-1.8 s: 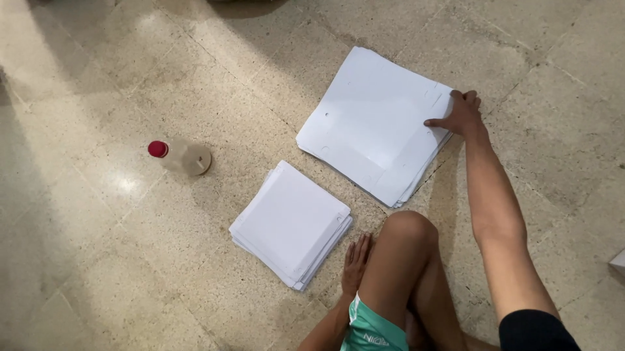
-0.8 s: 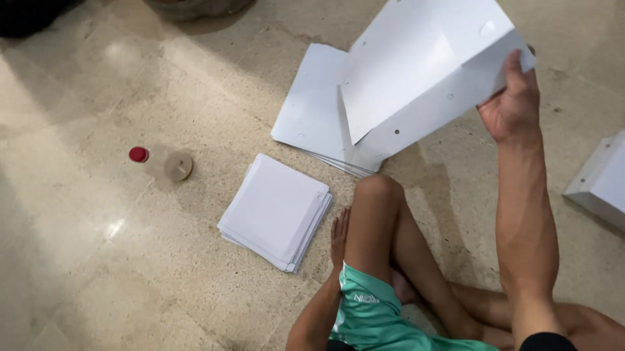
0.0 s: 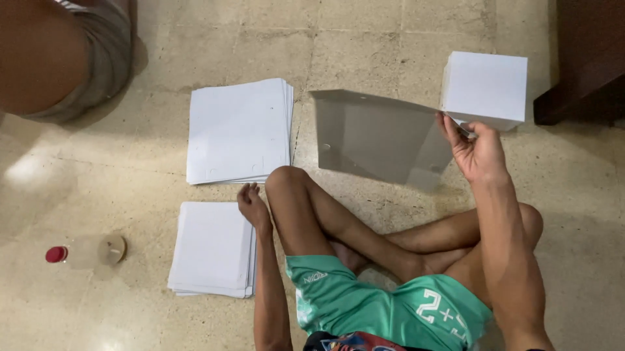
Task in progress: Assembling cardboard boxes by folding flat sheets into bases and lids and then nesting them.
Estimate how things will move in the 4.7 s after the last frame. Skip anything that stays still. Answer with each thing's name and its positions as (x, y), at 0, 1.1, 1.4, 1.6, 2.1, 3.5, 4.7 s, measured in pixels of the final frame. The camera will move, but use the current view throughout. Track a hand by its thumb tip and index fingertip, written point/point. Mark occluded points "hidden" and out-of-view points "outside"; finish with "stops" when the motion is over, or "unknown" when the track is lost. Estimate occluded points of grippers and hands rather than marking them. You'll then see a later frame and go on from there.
white and grey cardboard box blank: (381, 137) (388, 146) (384, 158) (384, 157) (377, 160) (376, 170) (370, 173)
left hand: (252, 191)/(247, 184) (328, 156)/(312, 142) (335, 190)/(320, 168) (356, 163)/(342, 143) (418, 125)/(419, 103) (403, 142)/(404, 133) (404, 150)/(409, 138)
right hand: (469, 124)/(460, 122) (431, 168)/(440, 163) (438, 164)/(447, 152) (436, 166)/(443, 152) (433, 168)/(439, 156) (430, 176)/(434, 163) (421, 139)/(417, 144)

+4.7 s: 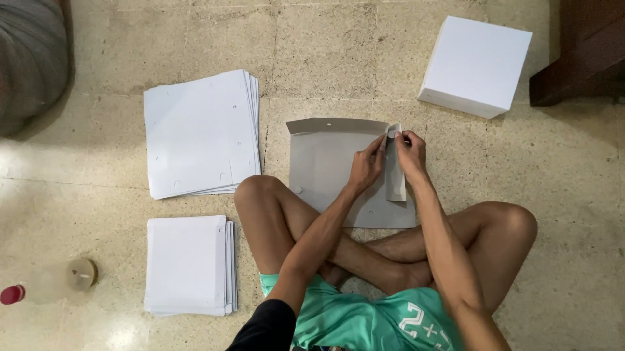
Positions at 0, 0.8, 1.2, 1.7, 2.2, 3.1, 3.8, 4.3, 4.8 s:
left hand: (380, 149)/(386, 135) (382, 151)/(384, 131) (384, 151)/(385, 130) (390, 157)/(387, 131) (397, 147)/(385, 135) (398, 135)/(384, 131) (384, 178)/(383, 171) (382, 210)/(388, 200) (377, 211)/(381, 201)
right hand: (399, 134)/(395, 139) (394, 134)/(391, 139) (391, 133)/(387, 134) (379, 133)/(385, 128) (402, 172)/(409, 170) (375, 224)/(382, 197) (391, 178)/(402, 178) (437, 262)/(457, 248) (493, 328)/(489, 346)

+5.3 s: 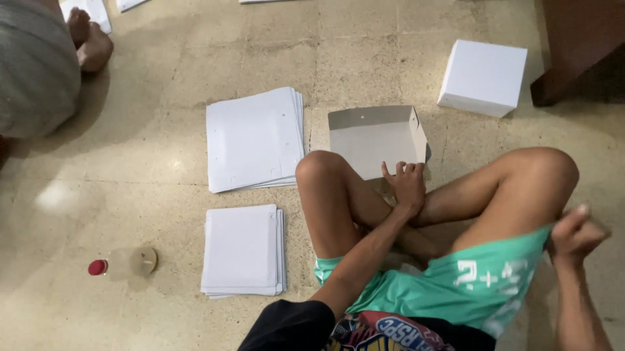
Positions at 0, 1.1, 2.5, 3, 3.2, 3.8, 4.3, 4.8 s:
white and grey cardboard box blank: (376, 143) (402, 143) (394, 144) (396, 132) (396, 128) stops
left hand: (419, 174)/(421, 167) (334, 208)/(323, 199) (420, 170)/(416, 155) (431, 176)/(432, 173) (429, 166)/(427, 172) (432, 179)/(429, 162) (428, 163)/(428, 159) (429, 166)/(432, 162)
right hand: (581, 207)/(568, 237) (449, 162)/(445, 166) (449, 159)/(445, 165) (450, 152)/(444, 170) (441, 156)/(437, 166) stops

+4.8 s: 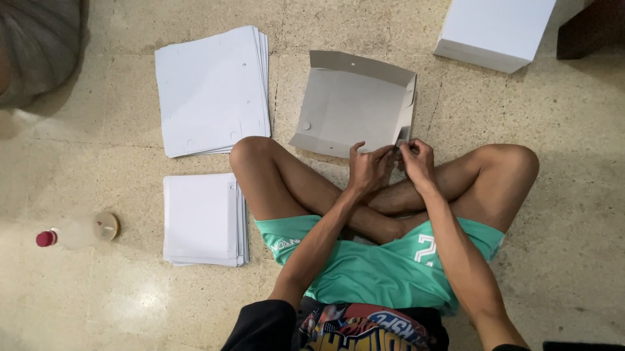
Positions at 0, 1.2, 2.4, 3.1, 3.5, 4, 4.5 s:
white and grey cardboard box blank: (354, 107) (353, 108) (372, 134) (370, 138) (369, 138) (376, 136) (374, 136)
left hand: (388, 153)/(392, 148) (391, 153)/(395, 141) (352, 172)/(356, 161) (319, 119)/(314, 108) (320, 117)/(317, 111) (319, 111)/(317, 103) (323, 108)/(329, 112)
right hand: (404, 144)/(402, 152) (402, 140)/(402, 147) (415, 138)/(427, 126) (407, 99)/(405, 93) (382, 105)/(387, 82) (335, 131)/(326, 110) (347, 117)/(352, 96)

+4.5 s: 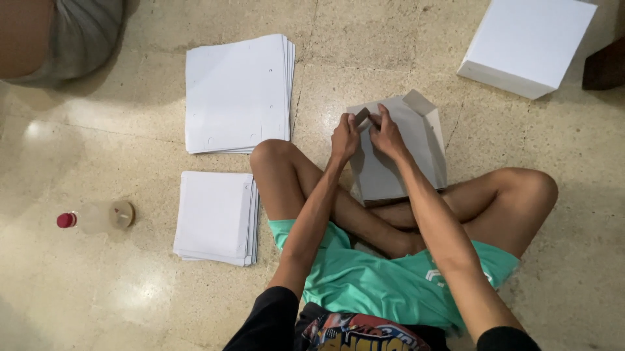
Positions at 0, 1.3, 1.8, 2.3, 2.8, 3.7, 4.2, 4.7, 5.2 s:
white and grey cardboard box blank: (398, 149) (388, 152) (390, 156) (389, 146) (379, 128) (383, 121) stops
left hand: (351, 117)/(355, 121) (363, 113)/(362, 118) (367, 111)/(358, 111) (389, 93)/(386, 89) (412, 172)/(410, 157) (398, 164)/(400, 161) (398, 160)/(401, 159) (400, 162)/(403, 159) (403, 170)/(408, 160)
right hand: (373, 128)/(379, 108) (419, 111)/(419, 119) (420, 105)/(432, 101) (430, 120)/(433, 126) (424, 155)/(426, 165) (421, 162)/(415, 170) (411, 162)/(411, 168) stops

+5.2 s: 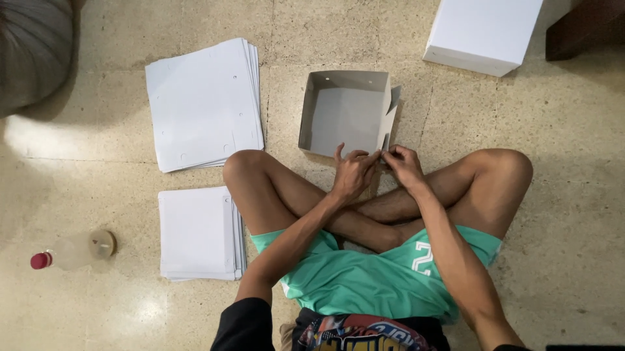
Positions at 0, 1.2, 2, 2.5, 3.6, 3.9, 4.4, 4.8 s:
white and grey cardboard box blank: (348, 116) (348, 135) (354, 150) (353, 151) (348, 144) (350, 145) (352, 148) (344, 150)
left hand: (374, 163)/(379, 152) (386, 111)/(382, 106) (384, 128)/(386, 123) (389, 134)/(390, 127) (389, 142)/(395, 122) (391, 144)/(393, 123) (390, 142)/(393, 124) (382, 126)/(383, 131)
right hand: (381, 152)/(384, 161) (386, 161)/(393, 144) (400, 123)/(396, 131) (394, 126)/(393, 136) (398, 129)/(394, 129) (402, 127)/(397, 128) (400, 127)/(396, 127) (392, 130)/(390, 131)

